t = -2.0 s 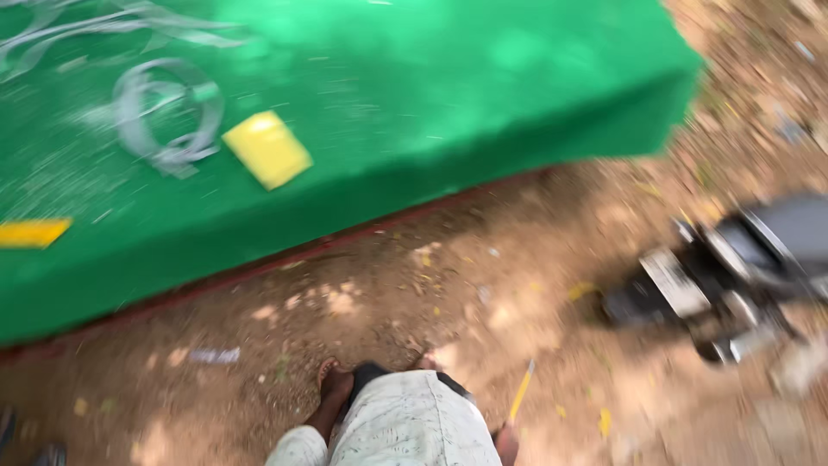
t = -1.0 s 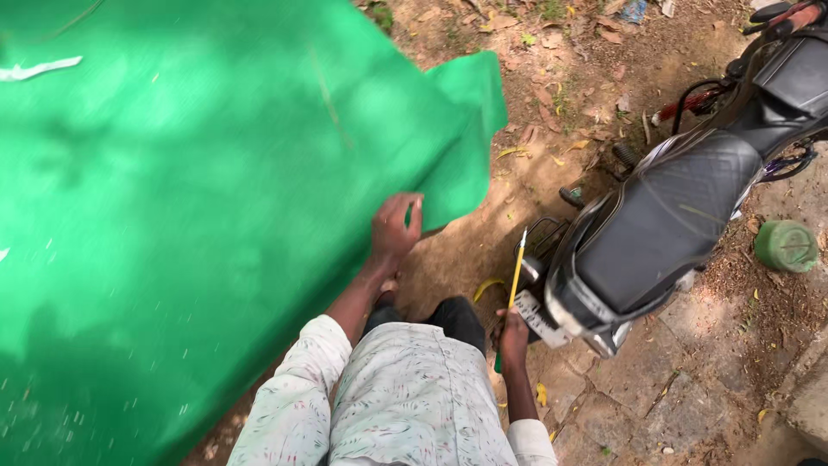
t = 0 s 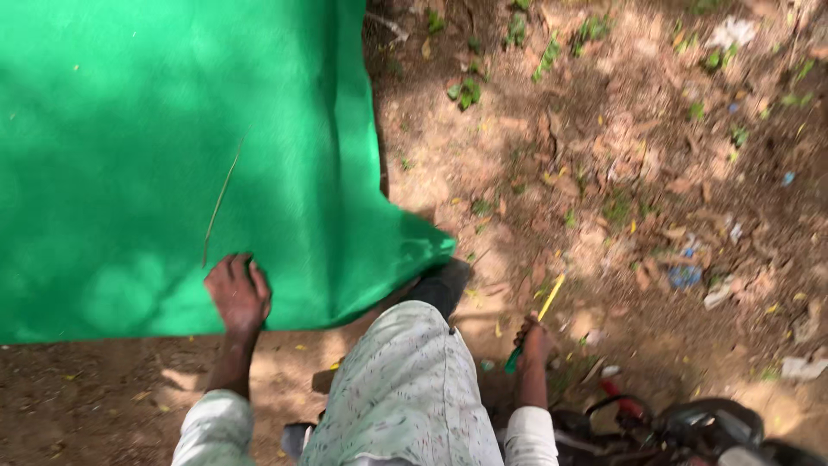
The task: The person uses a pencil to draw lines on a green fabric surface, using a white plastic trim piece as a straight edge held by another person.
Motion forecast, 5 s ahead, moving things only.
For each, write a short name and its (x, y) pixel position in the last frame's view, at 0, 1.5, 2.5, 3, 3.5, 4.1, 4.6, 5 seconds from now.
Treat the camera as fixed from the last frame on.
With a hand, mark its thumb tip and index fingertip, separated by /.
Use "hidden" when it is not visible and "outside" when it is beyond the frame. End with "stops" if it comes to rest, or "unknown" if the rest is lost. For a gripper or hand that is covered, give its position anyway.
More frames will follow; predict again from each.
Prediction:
yellow pencil-like tool with green handle: (538, 317) outside outside outside outside outside outside outside
left hand: (252, 264)/(245, 254) outside outside outside outside outside outside outside
right hand: (534, 300)/(527, 309) outside outside outside outside outside outside outside

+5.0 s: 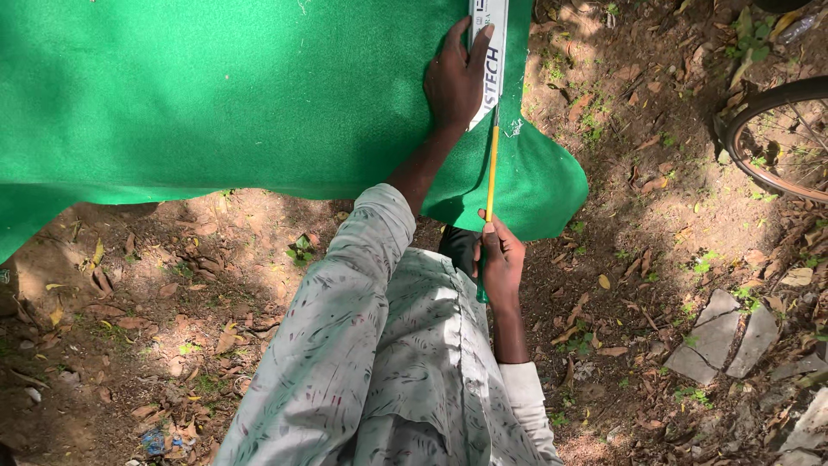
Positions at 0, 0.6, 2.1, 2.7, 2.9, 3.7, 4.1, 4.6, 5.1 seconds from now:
yellow pencil-like tool with green handle: (490, 205) (469, 199) (499, 166) (487, 181) (476, 182) (479, 144) (473, 177) (473, 174) (480, 165)
long white plastic trim piece: (488, 57) (489, 58) (488, 46) (485, 50) (484, 48) (473, 47) stops
left hand: (489, 34)/(469, 19) (487, 28)/(475, 17) (478, 14)/(464, 7) (482, 13)/(459, 13) (484, 8)/(463, 13) (471, 6)/(453, 26) (469, 6)/(456, 27) (475, 8)/(456, 36) (475, 13)/(455, 43)
right hand: (490, 226)/(478, 212) (465, 217)/(457, 205) (499, 192)/(483, 180) (488, 202)/(473, 195) (476, 201)/(461, 192) (482, 162)/(467, 156) (473, 198)/(458, 192) (472, 198)/(459, 186) (484, 184)/(472, 174)

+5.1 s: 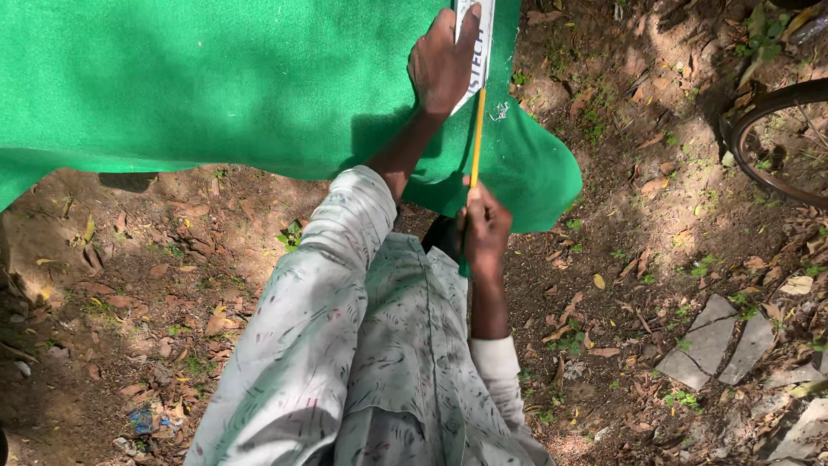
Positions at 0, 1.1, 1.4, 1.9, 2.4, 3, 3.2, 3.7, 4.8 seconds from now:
yellow pencil-like tool with green handle: (475, 168) (467, 176) (468, 177) (468, 177) (470, 184) (464, 178) (475, 136) (468, 186) (457, 182)
right hand: (477, 188)/(466, 177) (461, 199)/(453, 189) (462, 202)/(458, 189) (464, 203)/(452, 192) (467, 208)/(458, 194) (461, 198)/(447, 189) (474, 156)/(459, 151) (467, 206)/(451, 198) (455, 204)/(440, 194)

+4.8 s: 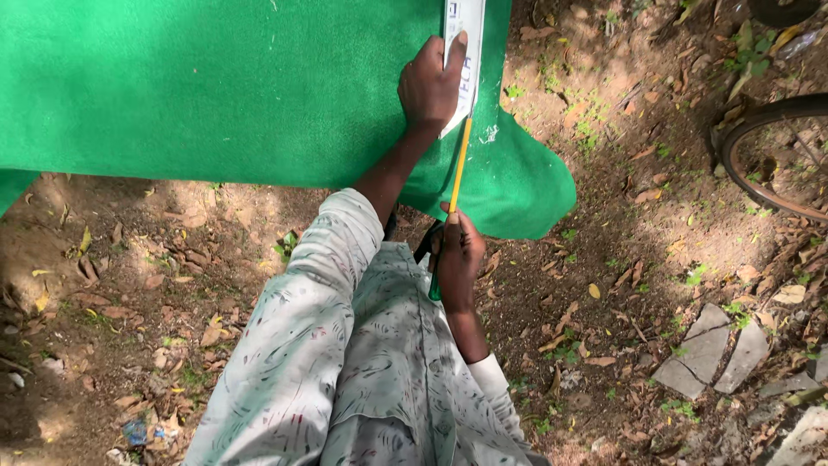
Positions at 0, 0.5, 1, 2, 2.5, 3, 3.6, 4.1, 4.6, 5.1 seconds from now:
yellow pencil-like tool with green handle: (455, 194) (466, 171) (459, 196) (465, 165) (464, 176) (466, 174) (462, 184) (478, 114) (500, 145) (517, 179)
long white plastic trim piece: (463, 62) (466, 53) (467, 62) (471, 62) (469, 48) (467, 59) (465, 38) (468, 32) (463, 13) outside
left hand: (465, 38)/(446, 65) (466, 35)/(450, 55) (470, 34)/(452, 63) (470, 26)/(452, 51) (473, 10)/(456, 35) (467, 32)/(453, 58) (465, 30)/(449, 57) (465, 31)/(447, 57) (461, 37)/(444, 67) (440, 64)/(440, 42)
right hand: (453, 215)/(439, 205) (468, 189)/(452, 181) (457, 215)/(443, 205) (462, 189)/(449, 177) (461, 193)/(454, 176) (465, 192)/(450, 181) (461, 198)/(447, 189) (480, 133)/(460, 130) (497, 165)/(481, 161) (516, 190)/(504, 185)

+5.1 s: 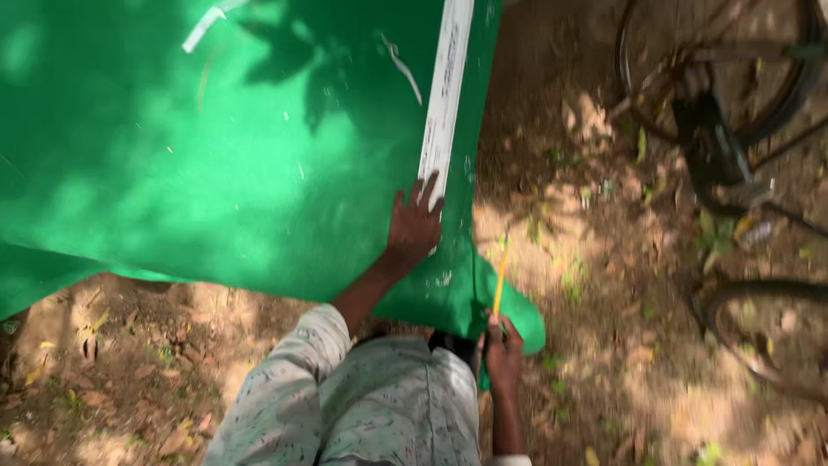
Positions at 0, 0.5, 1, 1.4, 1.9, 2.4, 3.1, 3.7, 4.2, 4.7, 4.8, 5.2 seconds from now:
yellow pencil-like tool with green handle: (495, 311) (545, 278) (523, 317) (479, 364) (444, 369) (439, 353) (447, 350) (453, 357) (449, 360) (454, 362) (459, 358) (495, 353)
long white plastic trim piece: (444, 110) (448, 22) (456, 38) (459, 155) (449, 182) (447, 193) (446, 201) (444, 206) (433, 198) (427, 188) (437, 174) (450, 156)
left hand: (436, 214)/(437, 199) (414, 243)/(415, 233) (439, 245)/(440, 235) (436, 226)/(432, 226) (443, 225)/(430, 219) (448, 225)/(432, 220) (447, 226)/(433, 218) (444, 221)/(433, 222) (442, 230)/(421, 205) (438, 229)/(415, 204) (443, 227)/(417, 203) (458, 206)/(431, 184)
right hand: (494, 320)/(485, 314) (540, 286)/(530, 285) (515, 318)/(507, 321) (468, 382)/(474, 362) (445, 390)/(446, 364) (440, 378)/(440, 351) (445, 370)/(446, 348) (448, 383)/(453, 367) (445, 383)/(452, 367) (453, 387)/(457, 366) (456, 389)/(463, 368) (481, 369)/(491, 355)

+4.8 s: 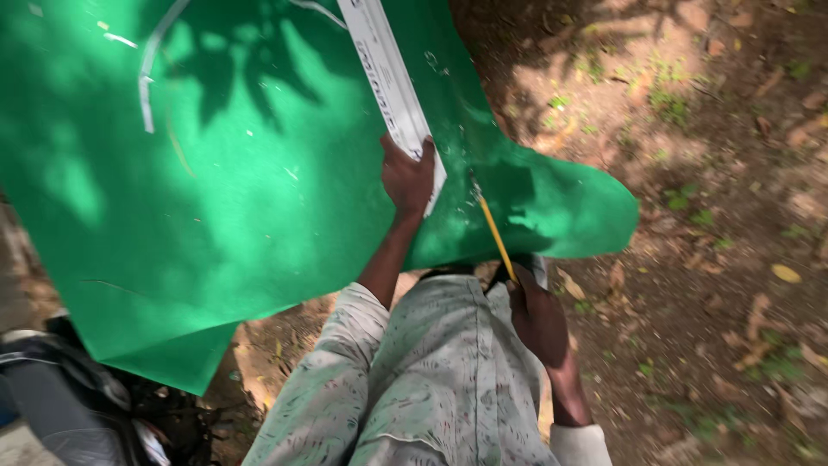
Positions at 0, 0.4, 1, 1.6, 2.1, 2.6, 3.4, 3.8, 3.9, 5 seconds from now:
yellow pencil-like tool with green handle: (505, 256) (543, 234) (477, 215) (468, 241) (480, 256) (464, 234) (442, 173) (447, 165) (442, 150) (434, 122)
long white plastic trim piece: (393, 91) (387, 65) (363, 86) (375, 98) (378, 90) (374, 98) (368, 84) (372, 74) stops
left hand: (429, 139)/(391, 131) (425, 111)/(390, 104) (383, 103)/(370, 105) (390, 111)/(370, 115) (394, 119)/(383, 122) (384, 126)/(379, 126) (387, 128)/(379, 126) (392, 129)/(384, 131) (393, 131)/(384, 133) (397, 141)/(385, 137)
right hand: (513, 286)/(513, 263) (533, 257)/(540, 238) (485, 239)/(488, 223) (476, 264)/(471, 240) (485, 266)/(479, 252) (469, 245)/(469, 227) (445, 181)/(439, 165) (449, 167)/(446, 154) (448, 168)/(446, 156) (438, 142)/(441, 130)

